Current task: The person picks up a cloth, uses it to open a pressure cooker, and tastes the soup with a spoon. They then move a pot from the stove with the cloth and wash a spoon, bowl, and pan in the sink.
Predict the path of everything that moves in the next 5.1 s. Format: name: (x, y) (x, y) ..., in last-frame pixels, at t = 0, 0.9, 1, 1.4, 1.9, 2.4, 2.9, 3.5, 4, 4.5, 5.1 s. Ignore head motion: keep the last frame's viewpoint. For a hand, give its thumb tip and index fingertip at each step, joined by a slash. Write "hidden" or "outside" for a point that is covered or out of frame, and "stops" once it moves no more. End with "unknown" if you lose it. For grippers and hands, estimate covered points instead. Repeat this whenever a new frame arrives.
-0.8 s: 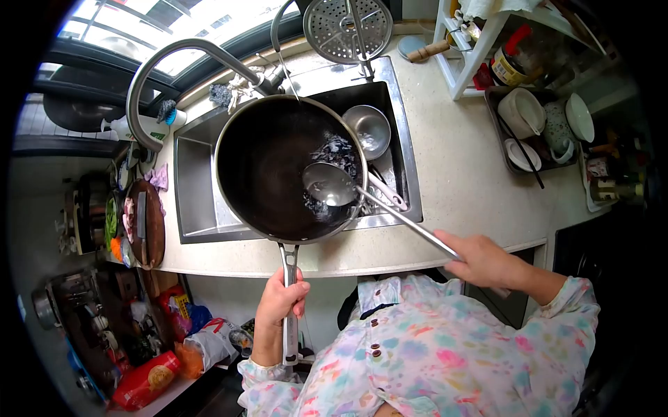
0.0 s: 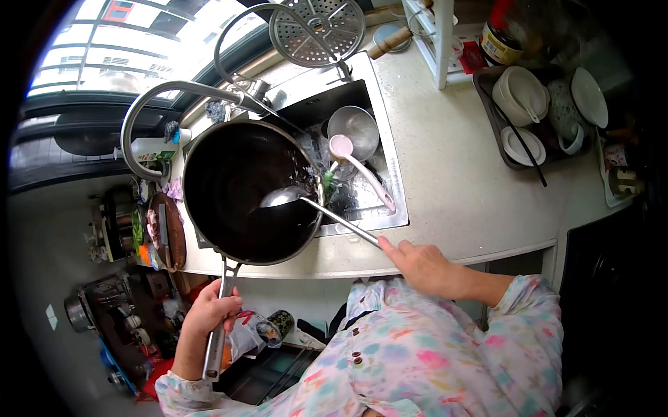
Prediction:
black wok with steel handle: (253, 193) (263, 236) (262, 249) (341, 343) (610, 350) (629, 314) (621, 297) (621, 297) hidden hidden hidden
long steel ladle: (332, 216) (367, 333) (358, 354) outside hidden (613, 342) (603, 341) (603, 341) hidden hidden hidden
pink dish brush: (361, 169) (361, 169) (361, 169) (361, 169) (361, 169) (361, 169) (349, 159) (301, 155) (299, 163) (326, 163) (312, 166)
steel saucepan with green handle: (353, 133) (353, 133) (353, 133) (353, 133) (353, 133) (353, 133) (353, 133) (353, 133) (304, 137) (303, 125) (342, 110)
left hand: (241, 301)/(235, 296) (236, 317)/(230, 313) (238, 319)/(232, 316) (271, 374)/(266, 372) (544, 386)/(548, 379) (595, 350)/(590, 346) (359, 182)/(335, 166) (314, 175)/(314, 163) (313, 167)/(316, 169) (327, 156)/(333, 155) (320, 173)/(320, 170)
right hand: (407, 267)/(386, 238) (371, 308)/(365, 285) (365, 318)/(360, 297) (389, 363)/(399, 351) (535, 411)/(557, 397) (590, 373)/(596, 358) (544, 336)/(547, 327) (360, 237)/(362, 228) (302, 181)/(303, 187) (328, 191)/(317, 161) (407, 188)/(385, 160)

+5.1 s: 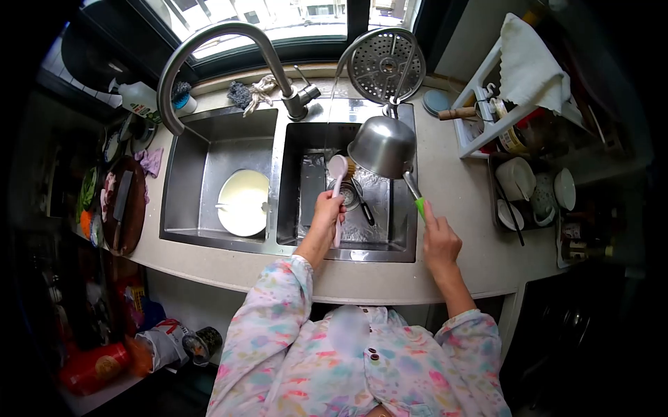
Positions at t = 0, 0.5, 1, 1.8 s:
pink dish brush: (337, 188) (368, 195) (378, 201) (378, 201)
steel saucepan with green handle: (383, 147) (457, 181) stops
left hand: (343, 197)/(341, 193) (373, 203)/(368, 191) (352, 199)/(350, 203) (156, 303)/(158, 302)
right hand: (432, 229)/(428, 202) (466, 259)/(475, 239) (394, 255)/(399, 237) (296, 184)/(302, 167)

